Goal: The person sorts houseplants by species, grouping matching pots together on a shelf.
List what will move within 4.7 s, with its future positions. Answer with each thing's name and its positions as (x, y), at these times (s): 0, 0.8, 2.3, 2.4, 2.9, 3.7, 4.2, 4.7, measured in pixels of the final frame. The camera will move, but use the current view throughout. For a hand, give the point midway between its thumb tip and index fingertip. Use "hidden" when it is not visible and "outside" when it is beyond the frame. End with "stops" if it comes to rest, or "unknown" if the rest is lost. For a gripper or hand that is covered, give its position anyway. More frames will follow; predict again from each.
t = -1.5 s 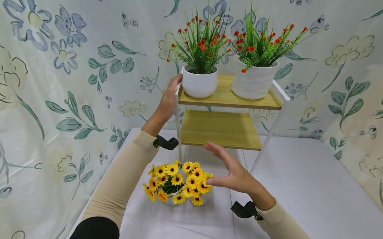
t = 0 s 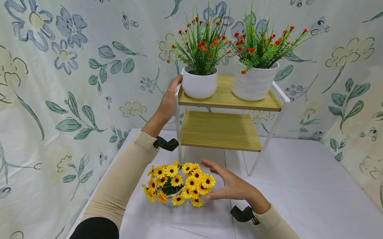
white pot of yellow sunflowers: (197, 185) (197, 185) (197, 185) (197, 185) (197, 185) (199, 182) (203, 176) (208, 170)
right hand: (207, 179) (204, 184) (202, 185) (202, 185) (202, 186) (203, 183) (208, 179) (213, 174)

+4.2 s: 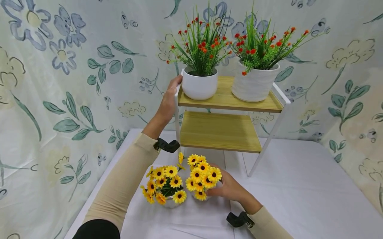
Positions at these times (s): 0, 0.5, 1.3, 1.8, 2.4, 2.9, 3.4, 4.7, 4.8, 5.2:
white pot of yellow sunflowers: (202, 178) (207, 172) (224, 158) (238, 149) (258, 138) (252, 137) (249, 134) (243, 129) stops
right hand: (207, 180) (212, 175) (228, 163) (240, 155) (257, 144) (254, 142) (252, 140) (248, 130) stops

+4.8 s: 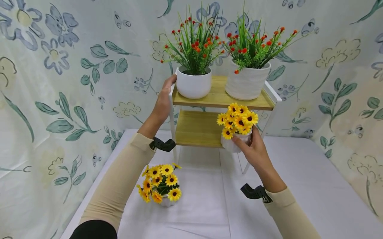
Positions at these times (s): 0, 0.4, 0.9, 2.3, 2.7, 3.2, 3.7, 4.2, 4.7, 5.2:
right hand: (242, 128) (243, 128) (243, 128) (239, 159) (229, 164) (210, 172) (197, 178) (184, 182) (175, 184) (167, 185)

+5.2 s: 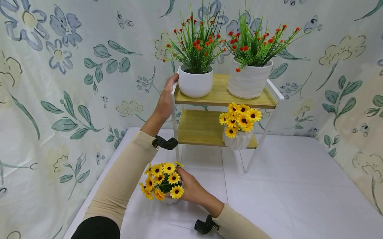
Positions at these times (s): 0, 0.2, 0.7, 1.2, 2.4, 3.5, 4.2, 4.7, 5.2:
white pot of yellow and orange sunflowers: (162, 182) (162, 182) (162, 182) (163, 182) (163, 180) (176, 165) (187, 156) (185, 167) (201, 161)
right hand: (169, 183) (169, 183) (169, 184) (170, 185) (170, 184) (184, 170) (195, 162) (194, 171) (206, 168)

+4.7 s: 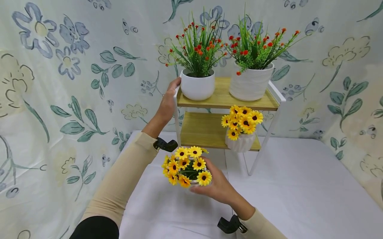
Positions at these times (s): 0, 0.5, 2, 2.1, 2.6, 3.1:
white pot of yellow and orange sunflowers: (188, 168) (203, 162) (196, 126) (196, 125) (196, 125) hidden
right hand: (196, 173) (209, 169) (204, 132) (203, 131) (201, 128) unknown

